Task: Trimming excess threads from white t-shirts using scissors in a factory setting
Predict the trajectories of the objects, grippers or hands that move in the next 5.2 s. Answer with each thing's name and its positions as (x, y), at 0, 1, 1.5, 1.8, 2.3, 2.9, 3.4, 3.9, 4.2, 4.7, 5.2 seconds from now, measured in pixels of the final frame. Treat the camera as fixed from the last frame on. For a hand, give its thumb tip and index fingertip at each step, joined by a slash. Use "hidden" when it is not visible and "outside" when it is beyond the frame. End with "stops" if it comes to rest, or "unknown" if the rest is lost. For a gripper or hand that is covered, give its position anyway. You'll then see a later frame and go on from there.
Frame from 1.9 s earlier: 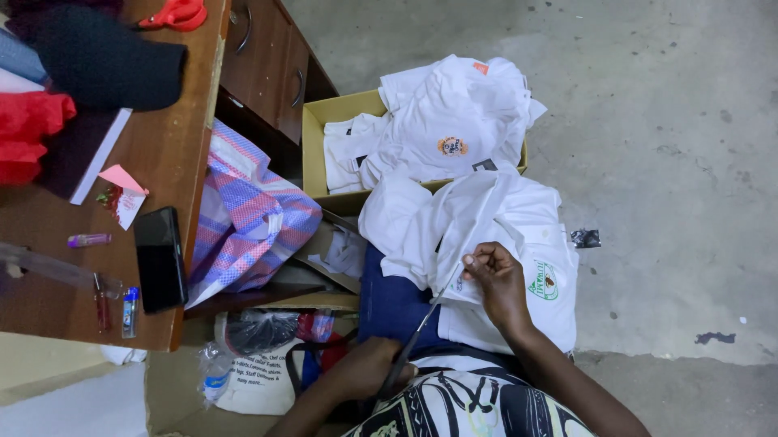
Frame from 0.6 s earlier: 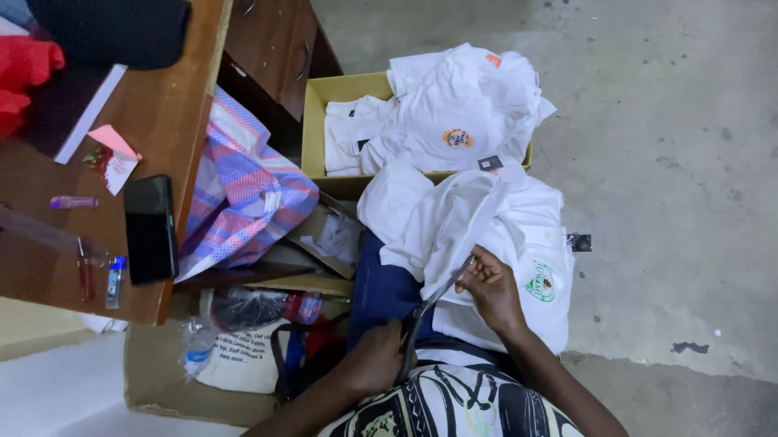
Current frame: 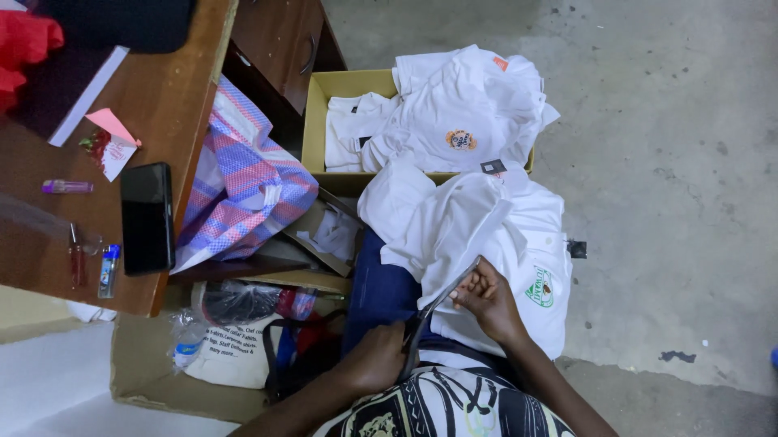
black-handled scissors: (425, 312) (428, 311) (430, 303) (430, 301) (430, 278) (436, 249) (333, 197) (327, 192) (207, 183) (126, 208) (121, 212)
left hand: (417, 358)/(406, 351) (408, 348)/(405, 343) (422, 343)/(410, 341) (424, 342)/(417, 341) (426, 320)/(427, 327) (435, 280)/(425, 266) (327, 218)/(323, 217) (342, 217)/(324, 205) (232, 219)/(205, 213) (143, 234)/(118, 243) (291, 227)/(292, 208)
right hand: (451, 290)/(458, 278) (447, 299)/(459, 289) (440, 303)/(456, 295) (435, 310)/(448, 296) (432, 321)/(430, 291) (426, 298)/(438, 288) (436, 298)/(429, 299) (473, 276)/(463, 283) (468, 243)/(481, 227) (494, 254)/(499, 238) (520, 253)/(513, 243)

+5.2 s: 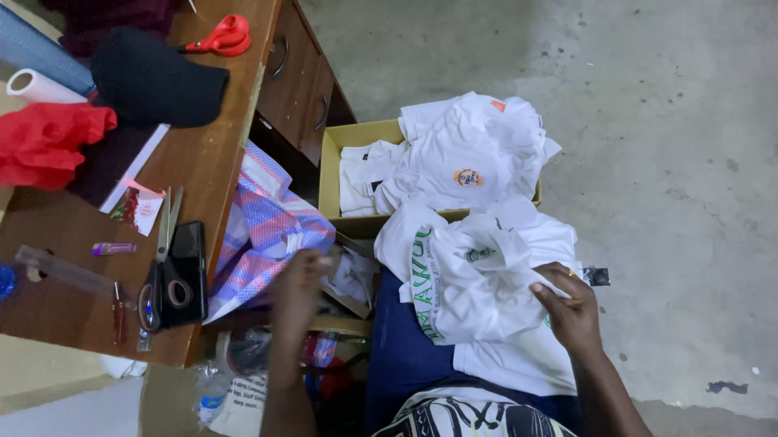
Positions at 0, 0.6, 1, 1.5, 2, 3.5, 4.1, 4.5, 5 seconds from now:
white t-shirt with green JUWAMI print: (468, 269) (477, 270) (456, 253) (494, 279) (479, 284) (469, 273) (459, 273) stops
left hand: (313, 272)/(314, 255) (524, 358)/(541, 328) (510, 289)/(513, 255) (491, 279)/(490, 267) (453, 255)/(463, 253) (467, 303)/(466, 293) (484, 316)/(481, 317) (495, 330)/(487, 292) (488, 325)/(494, 292)
right hand: (532, 285)/(524, 276) (518, 284)/(517, 269) (556, 333)/(576, 331) (579, 319)/(597, 317) (546, 286)/(539, 279) (519, 326)/(506, 313) (495, 326)/(489, 311) (500, 320)/(493, 311) (492, 314)/(496, 311)

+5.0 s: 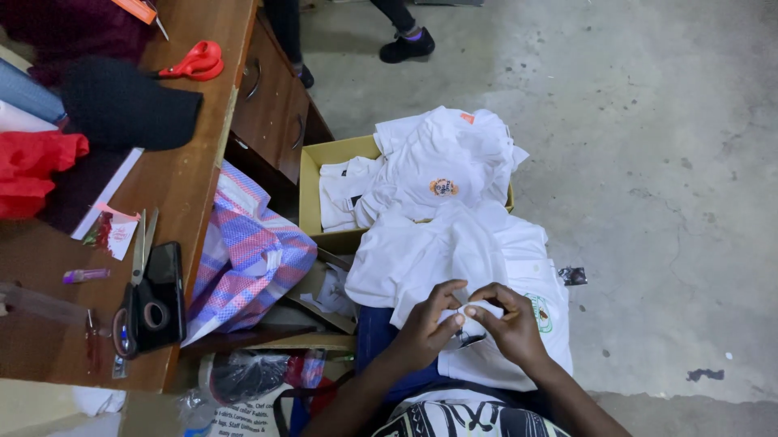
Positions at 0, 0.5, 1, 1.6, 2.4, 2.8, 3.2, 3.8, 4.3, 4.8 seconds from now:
white t-shirt with green JUWAMI print: (432, 267) (430, 271) (456, 293) (442, 284) (448, 283) (438, 282) (437, 250) (350, 125) (338, 199) (270, 238)
left hand: (462, 319)/(466, 288) (458, 316)/(451, 293) (426, 316)/(435, 308) (420, 330)/(429, 322) (360, 335)/(364, 326) (343, 291)/(344, 286) (321, 225)/(322, 225) (141, 119)/(144, 111) (232, 225)/(229, 224) (25, 364)/(15, 350)
right hand: (467, 310)/(471, 306) (470, 313)/(475, 308) (541, 311)/(538, 299) (512, 376)/(499, 376) (581, 284)/(586, 287) (527, 325)/(521, 309) (544, 230)/(544, 221) (515, 20)/(517, 23) (450, 92)/(457, 97) (370, 93)/(377, 86)

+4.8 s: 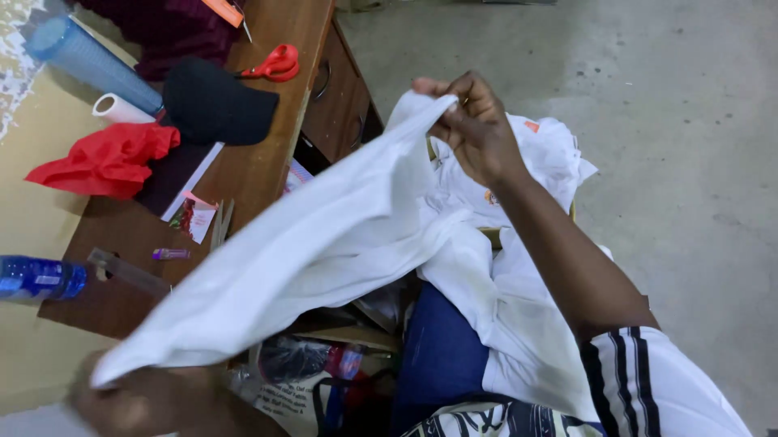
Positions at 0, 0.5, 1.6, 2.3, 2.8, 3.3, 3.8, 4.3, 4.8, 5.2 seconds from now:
white t-shirt with green JUWAMI print: (340, 243) (456, 212) (512, 285) (528, 317) (508, 302) (515, 291) stops
left hand: (132, 334)/(125, 320) (432, 256)/(423, 243) (589, 400)/(602, 369) (499, 415)/(487, 379) (492, 376)/(483, 351) (378, 296)/(383, 298) (450, 322)/(448, 313) (421, 307)/(418, 307) (410, 333)/(410, 332) (408, 331)/(411, 332)
right hand: (447, 106)/(455, 100) (513, 132)/(519, 127) (581, 118)/(572, 114) (555, 368)/(539, 356) (607, 333)/(610, 334) (684, 320)/(665, 314) (699, 334)/(697, 329) (704, 310)/(694, 306) (703, 313)/(692, 317) (701, 319)/(705, 319)

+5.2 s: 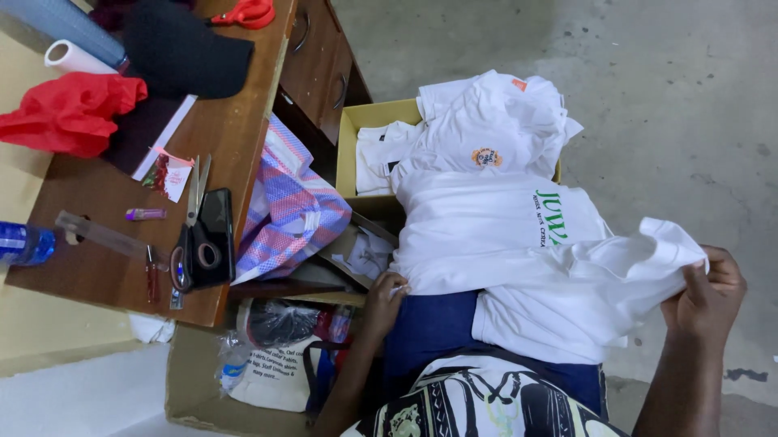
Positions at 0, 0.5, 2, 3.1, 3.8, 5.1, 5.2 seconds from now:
white t-shirt with green JUWAMI print: (511, 240) (508, 249) (502, 250) (511, 185) (489, 270) (498, 267) (505, 265)
left hand: (401, 284)/(404, 284) (343, 284)/(350, 280) (328, 270)/(345, 253) (313, 218)/(300, 222) (341, 303)/(326, 297) (408, 264)/(407, 261) (421, 271)/(421, 267)
right hand: (688, 258)/(691, 257) (720, 310)/(735, 293) (617, 326)/(601, 310) (704, 189)/(722, 182) (644, 354)/(635, 346) (616, 262)/(596, 280) (606, 275)/(599, 286)

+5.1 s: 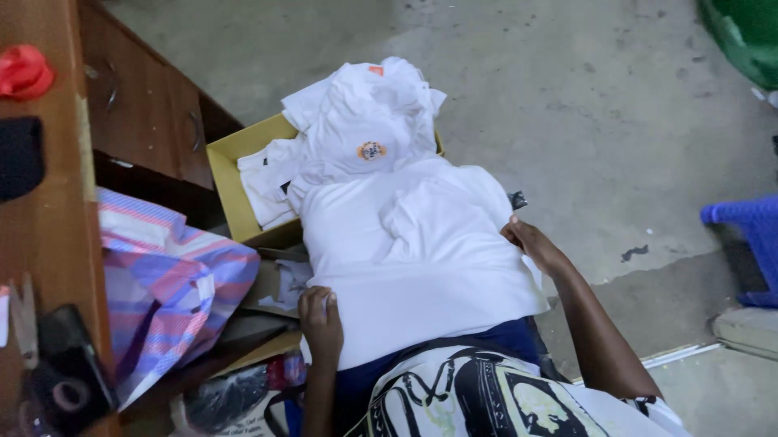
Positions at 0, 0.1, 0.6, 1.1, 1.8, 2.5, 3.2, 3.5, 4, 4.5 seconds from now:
white t-shirt with green JUWAMI print: (413, 261) (418, 257) (424, 253) (427, 260) (425, 254) (416, 264) (408, 255) (406, 244) (413, 243) (432, 279)
left hand: (327, 293)/(325, 290) (341, 297)/(340, 292) (374, 258)/(372, 252) (457, 256)/(462, 244) (447, 315)/(453, 313) (382, 263)/(384, 247) (324, 187)/(324, 186) (312, 182)/(306, 191) (307, 238)/(301, 232) (313, 297)/(318, 288)
right hand: (508, 218)/(500, 239) (505, 233)/(504, 243) (509, 230)/(512, 223) (498, 217)/(465, 237) (519, 222)/(514, 220) (506, 233)/(503, 222) (419, 141)/(430, 149) (456, 111)/(454, 113) (523, 146)/(531, 137) (540, 241)/(539, 241)

